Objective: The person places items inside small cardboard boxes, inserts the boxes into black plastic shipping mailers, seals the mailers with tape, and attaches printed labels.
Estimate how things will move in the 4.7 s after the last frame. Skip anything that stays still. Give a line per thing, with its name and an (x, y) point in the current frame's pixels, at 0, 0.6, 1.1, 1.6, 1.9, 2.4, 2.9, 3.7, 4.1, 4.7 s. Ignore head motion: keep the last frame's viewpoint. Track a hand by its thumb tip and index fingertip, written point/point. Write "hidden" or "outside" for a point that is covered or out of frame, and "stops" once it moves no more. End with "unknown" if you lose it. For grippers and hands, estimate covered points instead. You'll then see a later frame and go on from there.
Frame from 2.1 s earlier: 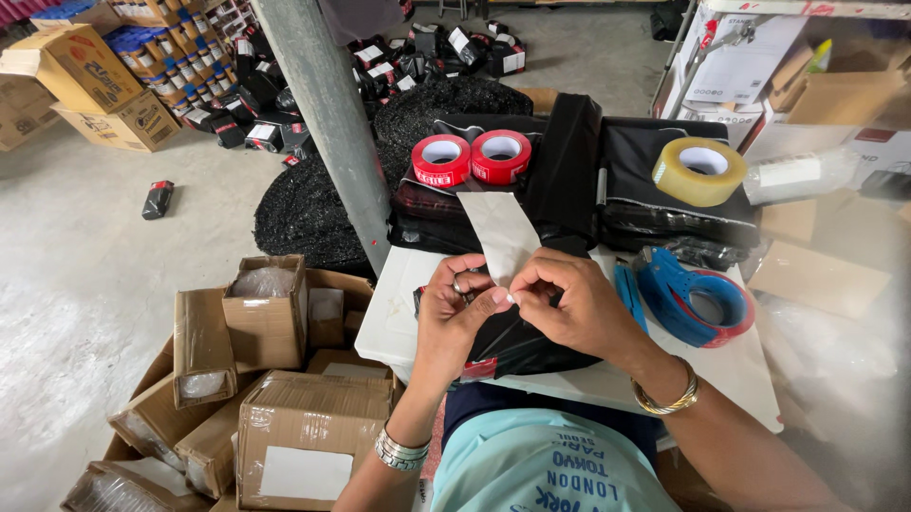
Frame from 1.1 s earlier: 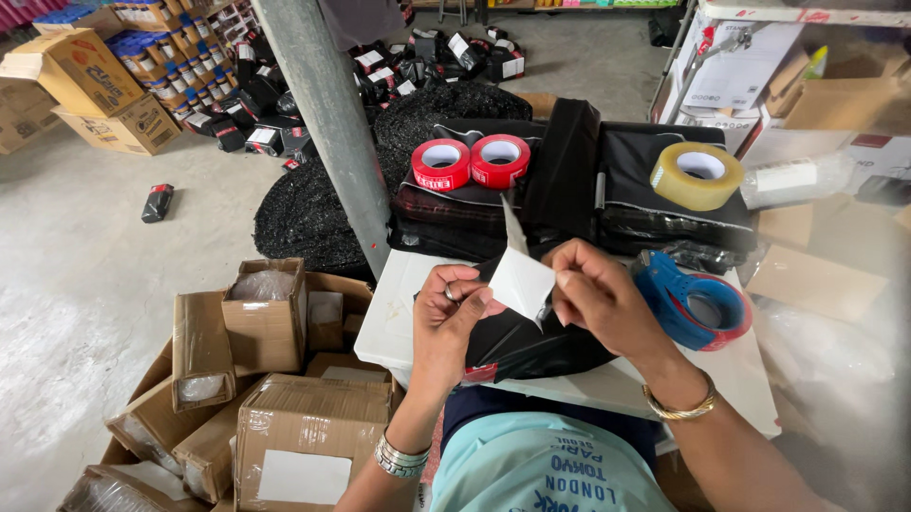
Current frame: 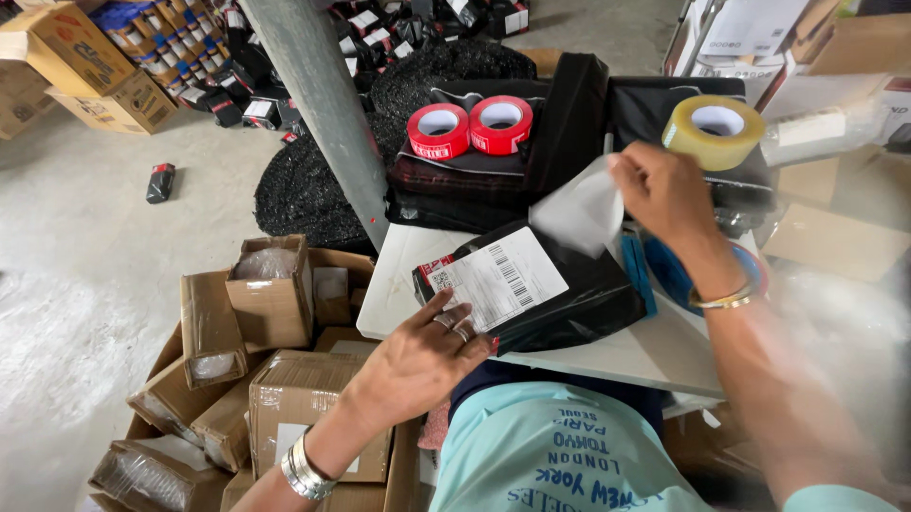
white printed shipping label: (498, 279) (506, 287) (530, 359) outside hidden hidden hidden hidden hidden hidden
white label backing paper: (584, 209) (551, 191) (646, 277) outside outside outside hidden hidden hidden hidden
black wrapped parcel with red tape: (534, 292) (526, 301) (542, 317) (513, 5) hidden hidden hidden hidden hidden hidden
small open cardboard box with bubble wrap: hidden hidden hidden hidden hidden (894, 351) (894, 351) (844, 383) outside (571, 190)
white label sheet: hidden hidden hidden hidden hidden hidden hidden hidden (855, 273) (546, 277)
left hand: (472, 353)/(478, 337) (513, 310)/(487, 250) (477, 343)/(438, 245) (485, 1)/outside (543, 119)/(526, 73) (814, 453)/(845, 428) (795, 474)/(840, 451) (692, 400)/(729, 371) (596, 319)/(621, 286) (533, 308)/(478, 195)
right hand: (614, 163)/(623, 169) (529, 273)/(554, 209) (680, 315)/(695, 287) (899, 362)/outside outside outside (843, 343)/(849, 330) (724, 355)/(757, 317) (871, 268)/outside (596, 265)/(612, 132)

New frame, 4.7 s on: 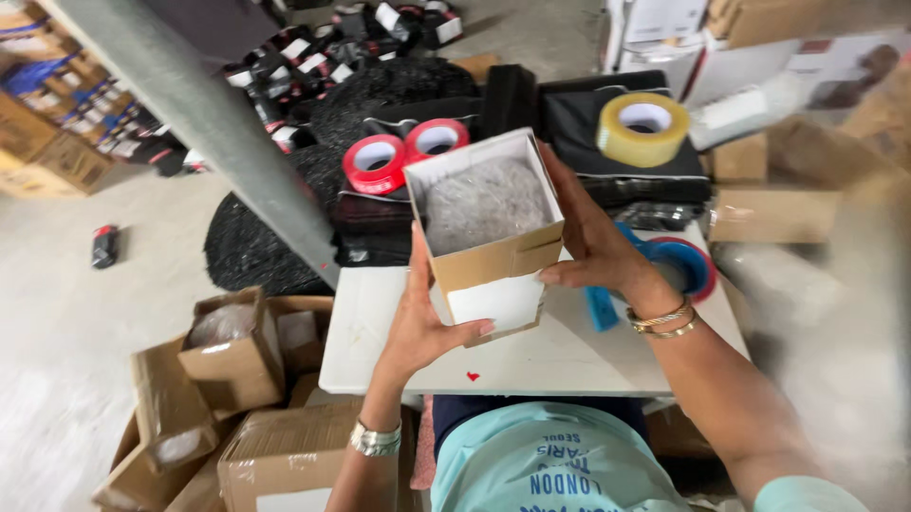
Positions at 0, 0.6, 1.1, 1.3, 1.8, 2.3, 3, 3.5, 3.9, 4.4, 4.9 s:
small open cardboard box with bubble wrap: (488, 235) (438, 251) (453, 252) (455, 251) (460, 251) (466, 245) (460, 226) (458, 228) (464, 237) (490, 237) (490, 237)
white label sheet: (495, 303) (479, 305) (479, 305) (479, 305) (484, 308) (491, 308) (691, 382) (704, 389) (696, 385) (684, 395) (684, 395)
black plastic mailer: hidden hidden hidden hidden hidden hidden hidden hidden hidden (373, 223) (391, 209)
left hand: (492, 330)/(413, 223) (447, 288)/(389, 199) (468, 259)/(430, 222) (469, 257)/(431, 222) (472, 261)/(433, 224) (472, 260)/(436, 224) (464, 262)/(423, 217) (466, 263)/(428, 225) (399, 269)/(370, 206) (370, 246)/(377, 220) (374, 206)/(373, 206)
right hand: (541, 283)/(532, 141) (537, 301)/(529, 267) (529, 306)/(536, 261) (523, 309)/(534, 262) (522, 313)/(529, 274) (515, 308)/(525, 308) (702, 355)/(703, 308) (716, 359)/(681, 319) (713, 331)/(700, 302) (585, 366)/(570, 344) (550, 344)/(542, 333)

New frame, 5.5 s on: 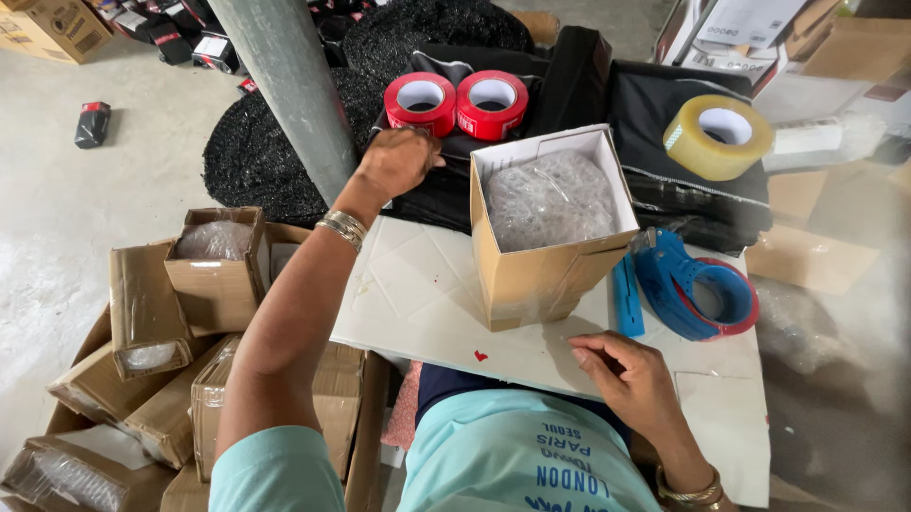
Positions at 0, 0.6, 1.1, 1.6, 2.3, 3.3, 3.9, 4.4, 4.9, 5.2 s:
black plastic mailer: (441, 164) (447, 153) (394, 223) (473, 444) (587, 463) (544, 270) (569, 277) (581, 268) (594, 244) (617, 238)
left hand: (434, 162)/(429, 155) (435, 157)/(447, 150) (330, 287)/(350, 263) outside/(494, 493) (447, 344)/(457, 337) (461, 153)/(461, 140) (441, 193)/(463, 182) (451, 243)/(465, 228) (454, 259)/(458, 247) (452, 253)/(464, 220)
right hand: (579, 354)/(575, 340) (583, 352)/(578, 340) (574, 373)/(568, 356) (630, 456)/(599, 397) (817, 484)/(766, 447) (593, 132)/(583, 128) (626, 173)/(599, 158) (657, 249)/(640, 214) (634, 246)/(619, 212) (630, 240)/(617, 208)

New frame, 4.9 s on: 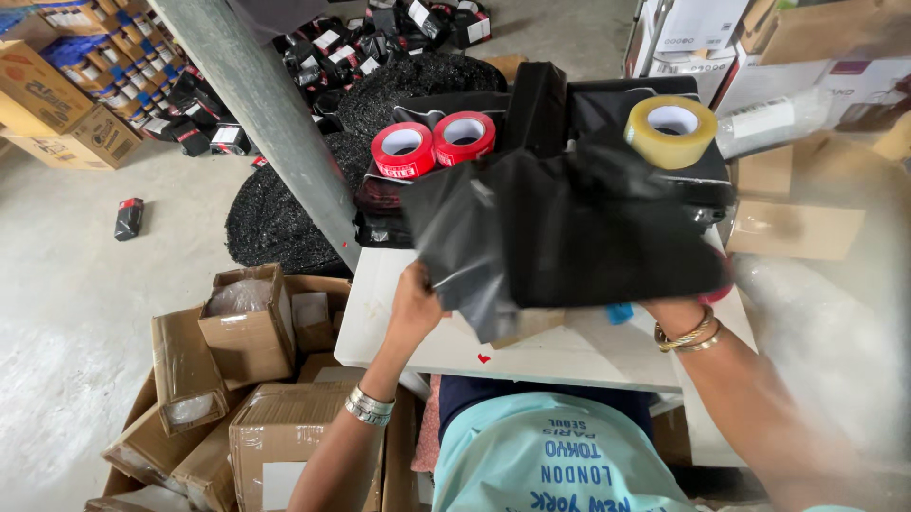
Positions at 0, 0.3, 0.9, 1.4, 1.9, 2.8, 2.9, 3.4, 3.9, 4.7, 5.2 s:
black plastic mailer: (555, 239) (568, 228) (575, 267) (575, 269) (512, 212) (498, 211) (496, 207) (504, 222) (496, 247) (506, 257) (513, 263)
left hand: (440, 273)/(442, 262) (432, 264)/(439, 235) (465, 328)/(440, 265) (443, 319)/(433, 254) (466, 328)/(450, 296) (512, 337)/(461, 276) (518, 339)/(462, 280) (514, 316)/(453, 247) (517, 318)/(448, 244) (512, 300)/(449, 237) (510, 325)/(435, 237)
right hand: (584, 232)/(569, 207) (580, 229)/(566, 204) (603, 243)/(586, 217) (664, 245)/(627, 203) outside (547, 304)/(535, 202) (543, 301)/(534, 200) (549, 309)/(531, 224) (537, 298)/(530, 216) (548, 302)/(536, 230) (553, 293)/(545, 218)

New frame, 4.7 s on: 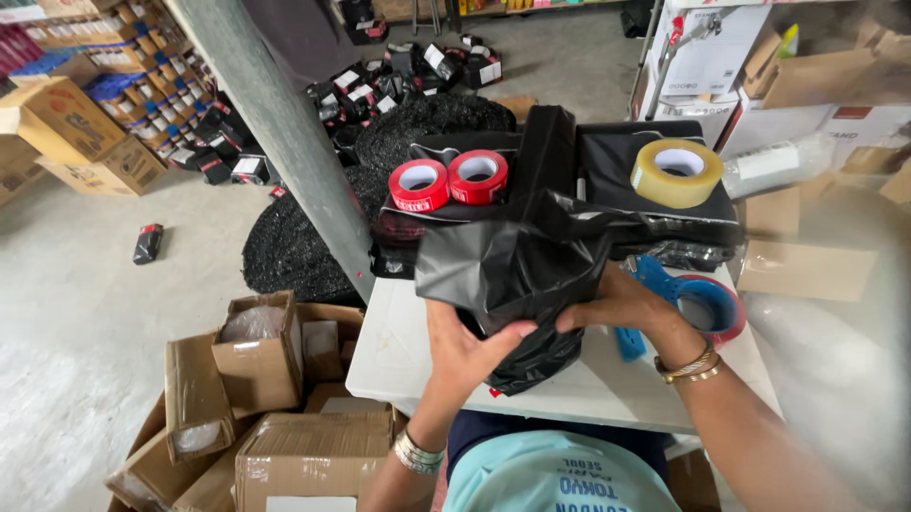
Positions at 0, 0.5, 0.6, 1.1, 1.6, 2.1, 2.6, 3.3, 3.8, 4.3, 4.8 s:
black plastic mailer: (520, 284) (526, 290) (522, 297) (523, 295) (523, 291) (517, 298) (522, 283) (507, 320) (491, 308) (495, 324) (503, 321)
left hand: (526, 325)/(467, 264) (523, 350)/(454, 263) (515, 341)/(454, 262) (527, 333)/(473, 272) (518, 363)/(466, 314) (503, 400)/(445, 305) (482, 382)/(448, 298) (451, 436)/(429, 367) (446, 433)/(424, 367) (425, 440)/(406, 375) (440, 448)/(423, 393)
right hand: (559, 330)/(547, 260) (565, 320)/(556, 250) (561, 321)/(550, 251) (597, 291)/(558, 232) (578, 336)/(561, 279) (582, 375)/(593, 322) (624, 349)/(609, 278) (618, 386)/(631, 308) (585, 361)/(576, 281) (644, 379)/(633, 335) (467, 451)/(465, 440)

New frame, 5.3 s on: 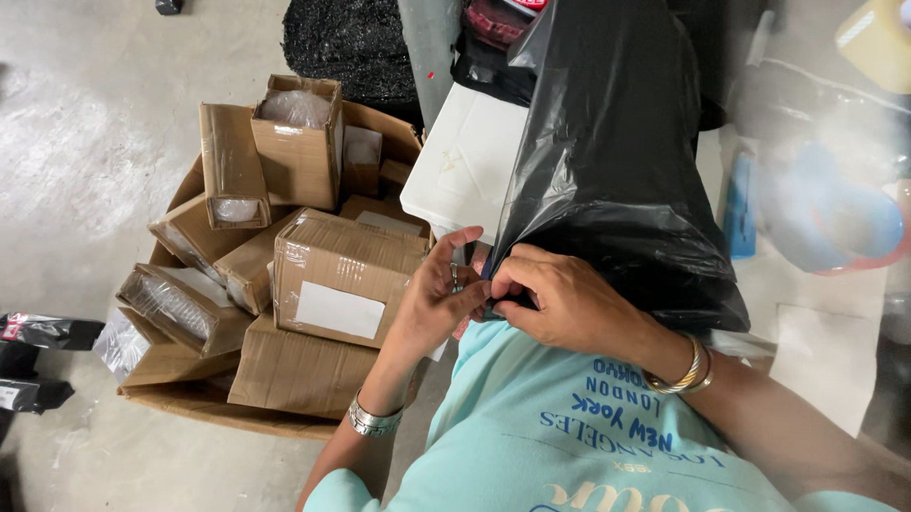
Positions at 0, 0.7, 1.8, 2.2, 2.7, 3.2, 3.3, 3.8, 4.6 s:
black plastic mailer: (612, 164) (593, 162) (601, 144) (604, 119) (597, 113) (598, 112) (597, 109) (603, 95) (660, 108)
blue tape dispenser with red tape: (837, 216) (837, 216) (837, 216) (837, 216) (837, 216) (837, 216) (837, 216) (837, 216) (816, 204)
left hand: (488, 288)/(479, 234) (469, 283)/(462, 262) (477, 255)/(519, 227) (487, 214)/(479, 207) (485, 184)/(474, 180) (478, 189)/(495, 180) (489, 174)/(502, 165) (518, 132)/(514, 136) (616, 239)/(607, 166)
right hand: (502, 311)/(507, 300) outside (730, 280)/(684, 242) (699, 220)/(707, 222) (677, 203)/(684, 199) (680, 215)/(677, 196) (674, 200)/(671, 181) (643, 188)/(659, 131) (793, 255)/(860, 174)

